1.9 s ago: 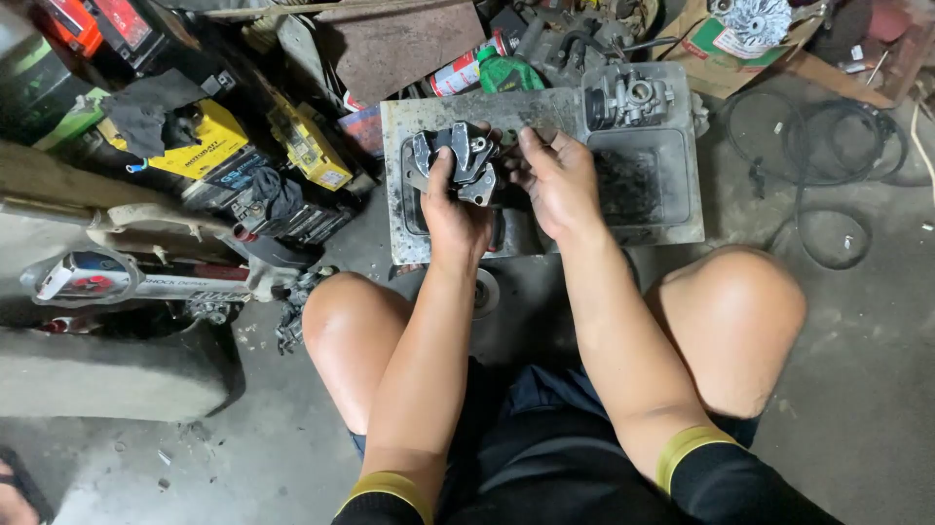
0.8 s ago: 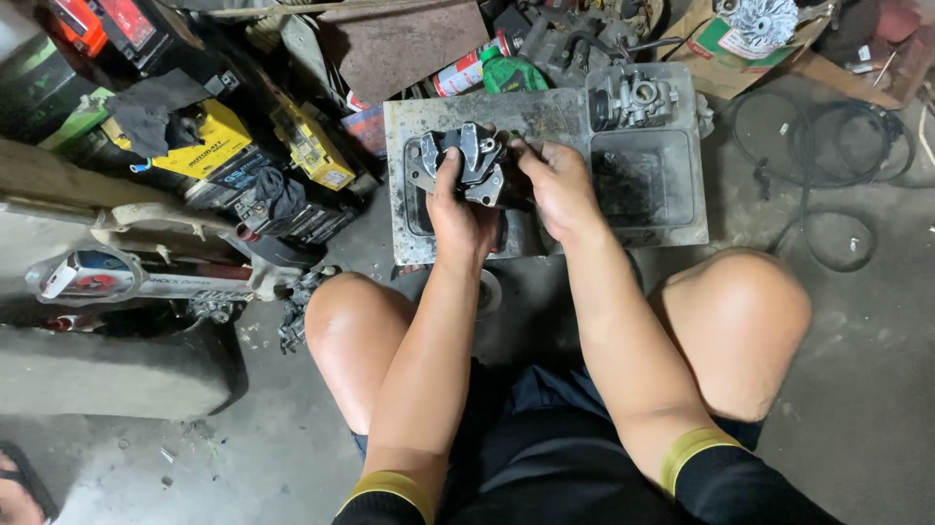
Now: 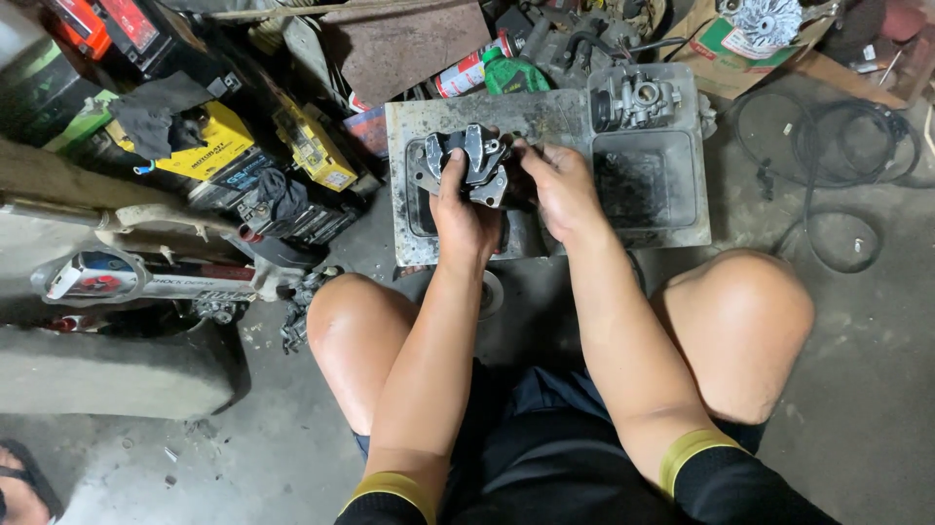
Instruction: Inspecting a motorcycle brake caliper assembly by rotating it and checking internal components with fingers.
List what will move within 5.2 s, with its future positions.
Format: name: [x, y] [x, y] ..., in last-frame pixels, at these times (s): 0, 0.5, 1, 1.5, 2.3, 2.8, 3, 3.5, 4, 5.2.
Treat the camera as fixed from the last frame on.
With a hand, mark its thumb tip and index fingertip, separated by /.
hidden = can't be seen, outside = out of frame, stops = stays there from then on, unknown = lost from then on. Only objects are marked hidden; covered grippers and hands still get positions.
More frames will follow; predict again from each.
left hand: [458, 146]/[459, 134] [462, 147]/[458, 138] [466, 148]/[456, 137] [468, 147]/[452, 136] [482, 153]/[456, 136] [488, 151]/[447, 136] [485, 146]/[438, 139] [474, 152]/[446, 138] [470, 155]/[461, 146] [448, 140]/[441, 142]
right hand: [514, 134]/[511, 151] [517, 146]/[507, 152] [519, 154]/[509, 150] [517, 160]/[510, 151] [527, 161]/[522, 155] [525, 159]/[525, 160] [524, 157]/[522, 155] [523, 163]/[521, 152] [525, 154]/[517, 142] [652, 143]/[660, 142]

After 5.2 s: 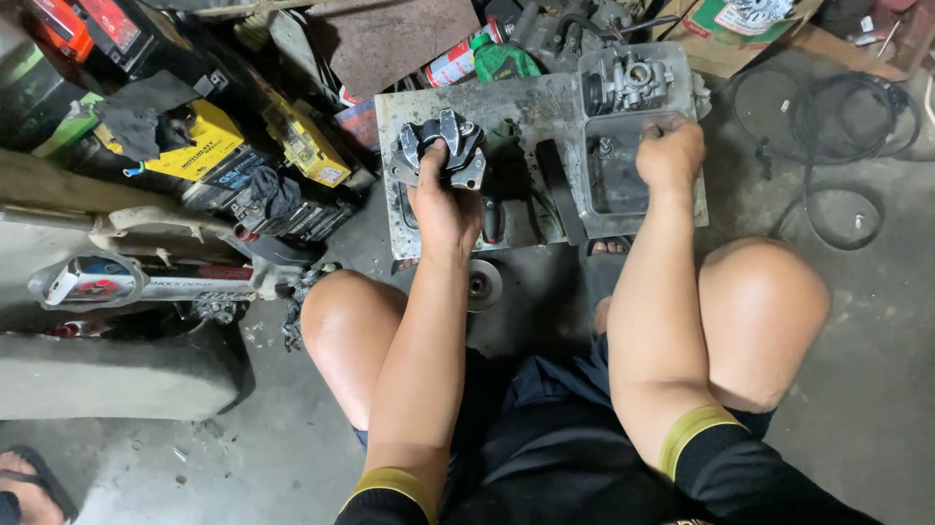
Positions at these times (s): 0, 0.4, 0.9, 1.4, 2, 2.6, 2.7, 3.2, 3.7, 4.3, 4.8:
black and silver brake caliper: [441, 149] [439, 149] [439, 151] [441, 152] [442, 152] [447, 151] [446, 151] [452, 152] [456, 155] stops
small metal pin: hidden hidden hidden hidden [607, 144] [543, 134] [540, 134] [525, 141] stops
left hand: [436, 132]/[429, 135] [437, 132]/[425, 133] [441, 135]/[428, 135] [444, 136]/[434, 133] [446, 133]/[435, 130] [454, 137]/[437, 129] [454, 137]/[437, 130] [461, 135]/[434, 128] stops
right hand: [648, 126]/[655, 125] [622, 163]/[630, 159] [613, 170]/[634, 163] [612, 171]/[631, 168] [611, 154]/[616, 148] [528, 143]/[523, 134] [522, 143]/[518, 135] [511, 150]/[508, 140] [514, 144]/[528, 129] [508, 146]/[527, 132] [508, 147]/[518, 136]

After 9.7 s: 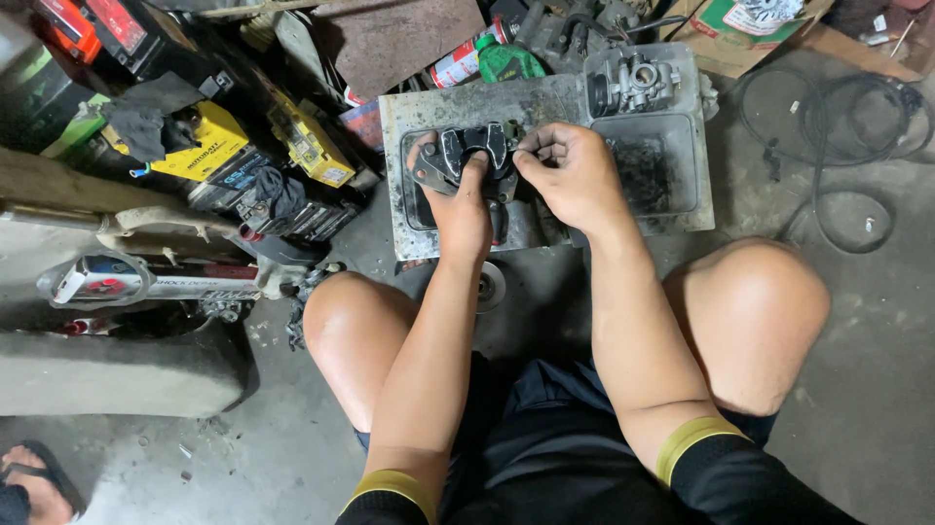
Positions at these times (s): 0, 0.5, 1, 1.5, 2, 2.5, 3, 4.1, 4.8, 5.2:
small metal pin: [532, 150] [534, 149] [532, 149] [533, 150] [532, 151] [529, 151] [527, 150] [511, 146] stops
left hand: [469, 155]/[421, 139] [472, 157]/[425, 136] [468, 156]/[423, 139] [470, 158]/[424, 140] [468, 157]/[420, 139] [473, 157]/[422, 141] [474, 156]/[422, 139] [471, 152]/[419, 135] [480, 152]/[440, 133] [474, 152]/[429, 138]
right hand: [517, 159]/[520, 153] [523, 157]/[523, 151] [521, 159]/[524, 153] [522, 158]/[523, 151] [520, 158]/[522, 152] [520, 156]/[518, 151] [515, 155]/[516, 153] [506, 160]/[508, 135] [503, 165]/[511, 137] [507, 158]/[516, 134]

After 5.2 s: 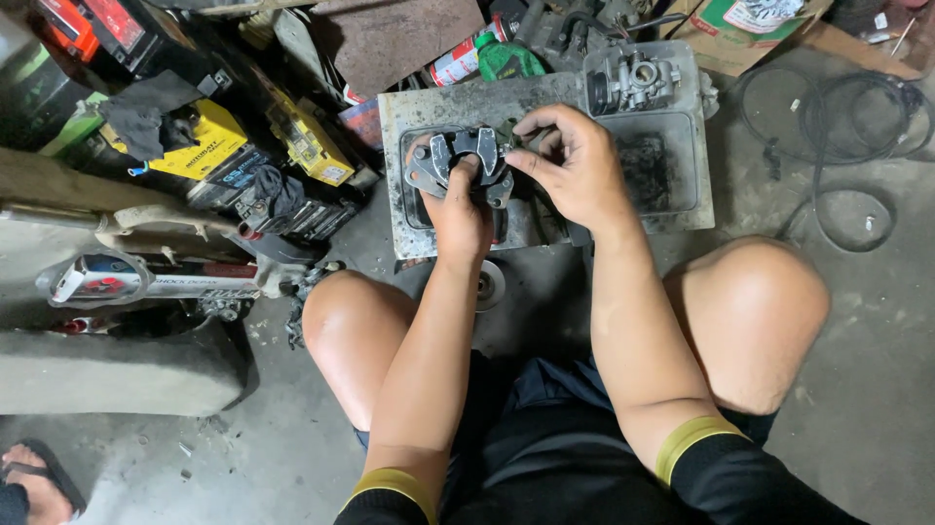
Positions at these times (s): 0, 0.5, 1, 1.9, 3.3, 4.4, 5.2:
black and silver brake caliper: [462, 163] [461, 164] [463, 161] [463, 161] [471, 160] [493, 163] [486, 164]
small metal pin: [511, 146] [513, 145] [516, 143] [513, 144] [522, 153] [550, 156] [543, 159]
left hand: [473, 150]/[427, 136] [472, 151]/[433, 131] [478, 157]/[427, 138] [476, 156]/[426, 141] [483, 156]/[440, 132] [506, 166]/[466, 134] [501, 165]/[455, 138]
right hand: [507, 155]/[515, 131] [509, 155]/[511, 138] [516, 148]/[514, 140] [516, 160]/[510, 136] [527, 148]/[525, 146] [561, 155]/[554, 167] [549, 150]/[544, 171]

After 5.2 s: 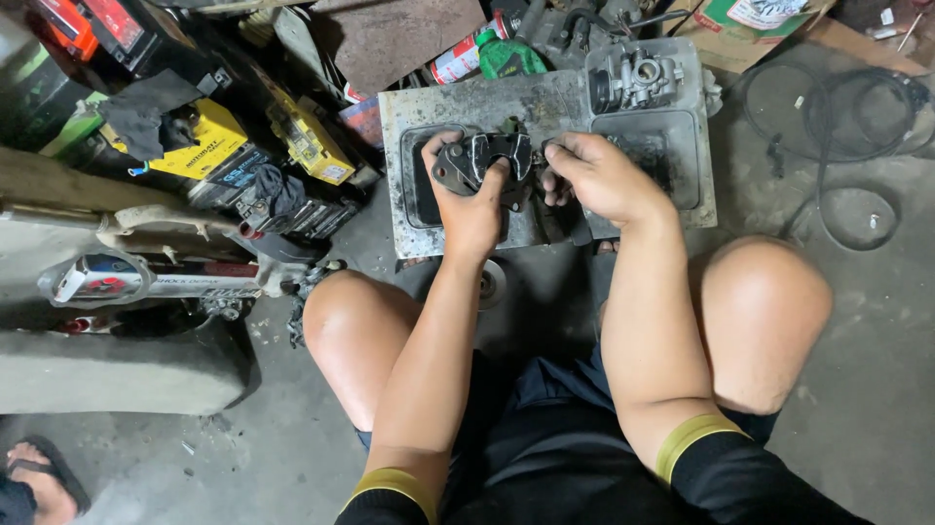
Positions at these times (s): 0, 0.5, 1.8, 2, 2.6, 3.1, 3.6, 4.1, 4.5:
black and silver brake caliper: [485, 162] [479, 161] [459, 159] [457, 158] [453, 158] stops
small metal pin: [542, 156] [537, 154] [518, 147] [511, 143] [502, 144] [505, 140] [504, 138] [495, 135] [496, 134]
left hand: [499, 163]/[454, 136] [496, 156]/[445, 135] [470, 150]/[420, 140] [460, 152]/[415, 142] [460, 145]/[420, 134] [464, 143]/[424, 131] [458, 149]/[413, 144] stops
right hand: [549, 148]/[543, 168] [546, 149]/[544, 167] [519, 158]/[518, 145] [519, 155]/[518, 139] [513, 161]/[513, 144] [512, 149]/[515, 141] [512, 142]/[514, 140] [501, 143]/[503, 143] [500, 145]/[503, 141]

